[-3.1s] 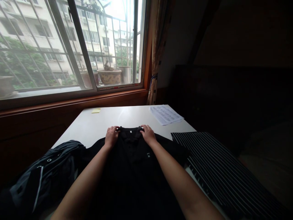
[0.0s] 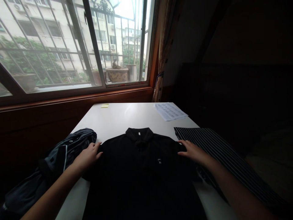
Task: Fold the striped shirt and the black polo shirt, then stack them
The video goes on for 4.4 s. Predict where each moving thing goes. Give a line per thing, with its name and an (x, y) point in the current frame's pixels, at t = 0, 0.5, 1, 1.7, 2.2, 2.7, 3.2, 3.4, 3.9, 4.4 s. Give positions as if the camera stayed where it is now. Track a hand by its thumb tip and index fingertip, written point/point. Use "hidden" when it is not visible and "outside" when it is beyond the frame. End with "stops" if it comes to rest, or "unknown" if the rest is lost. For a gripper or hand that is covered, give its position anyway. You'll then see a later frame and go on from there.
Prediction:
black polo shirt: (141, 174) (141, 173) (141, 173) (140, 172) (140, 172) (140, 169) (140, 167) stops
right hand: (180, 152)/(178, 144) (188, 147)/(186, 144) (193, 145)/(187, 142) (151, 153)/(151, 142) (148, 150)/(149, 141) (148, 149)/(145, 148) (147, 159)/(144, 159) (147, 159)/(145, 159) (146, 156)/(147, 159) (148, 155)/(146, 158)

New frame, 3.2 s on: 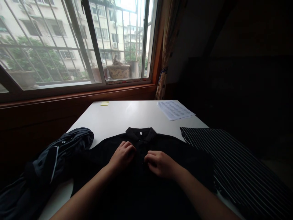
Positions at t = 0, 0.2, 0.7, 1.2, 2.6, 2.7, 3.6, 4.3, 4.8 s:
left hand: (133, 152)/(136, 153) (140, 161)/(141, 160) (141, 165)/(142, 166) (141, 163)/(140, 164) (141, 161)/(138, 166) (141, 161)/(138, 166) (140, 162)/(142, 161) (140, 162)/(142, 162) (140, 161)/(142, 164)
right hand: (150, 164)/(146, 164) (150, 164)/(148, 165) (148, 161)/(150, 165) (150, 160)/(148, 163) (146, 161)/(145, 162) (145, 161)/(145, 161) (145, 160)/(145, 159) (146, 165)/(145, 159) (144, 164)/(144, 159)

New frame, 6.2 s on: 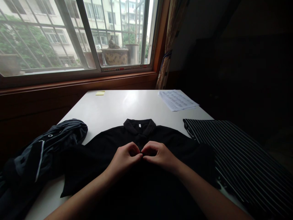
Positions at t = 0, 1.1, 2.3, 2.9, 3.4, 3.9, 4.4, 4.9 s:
right hand: (144, 158)/(143, 154) (145, 160)/(146, 158) stops

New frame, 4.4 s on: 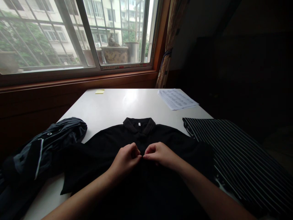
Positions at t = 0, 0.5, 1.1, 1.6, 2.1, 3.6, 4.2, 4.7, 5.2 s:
right hand: (144, 158)/(145, 158) (144, 157)/(145, 158) (144, 157)/(144, 158) (144, 157)/(144, 158) (144, 157)/(144, 158) (144, 157)/(144, 158) (145, 153)/(145, 153) (149, 146)/(148, 147) (148, 147)/(147, 148)

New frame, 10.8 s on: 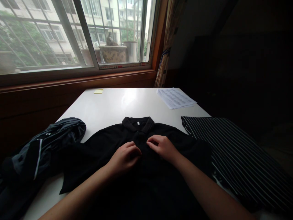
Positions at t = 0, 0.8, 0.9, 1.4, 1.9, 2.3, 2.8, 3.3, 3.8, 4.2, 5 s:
left hand: (138, 157)/(141, 156) (142, 160)/(146, 161) (143, 164)/(147, 163) (144, 165)/(151, 160) (144, 169)/(153, 162) (145, 166)/(151, 159) (145, 168)/(152, 160) (145, 169)/(152, 162) (134, 151)/(137, 152) (129, 142)/(133, 143) (137, 144)/(140, 143)
right hand: (148, 143)/(147, 144) (149, 143)/(147, 144) (149, 143)/(147, 144) (149, 143)/(147, 144) (148, 143)/(147, 144) (148, 143)/(147, 144) (148, 143)/(147, 145) (148, 143)/(147, 144) (147, 149)/(135, 144) (146, 149)/(138, 144) (145, 142)/(146, 140)

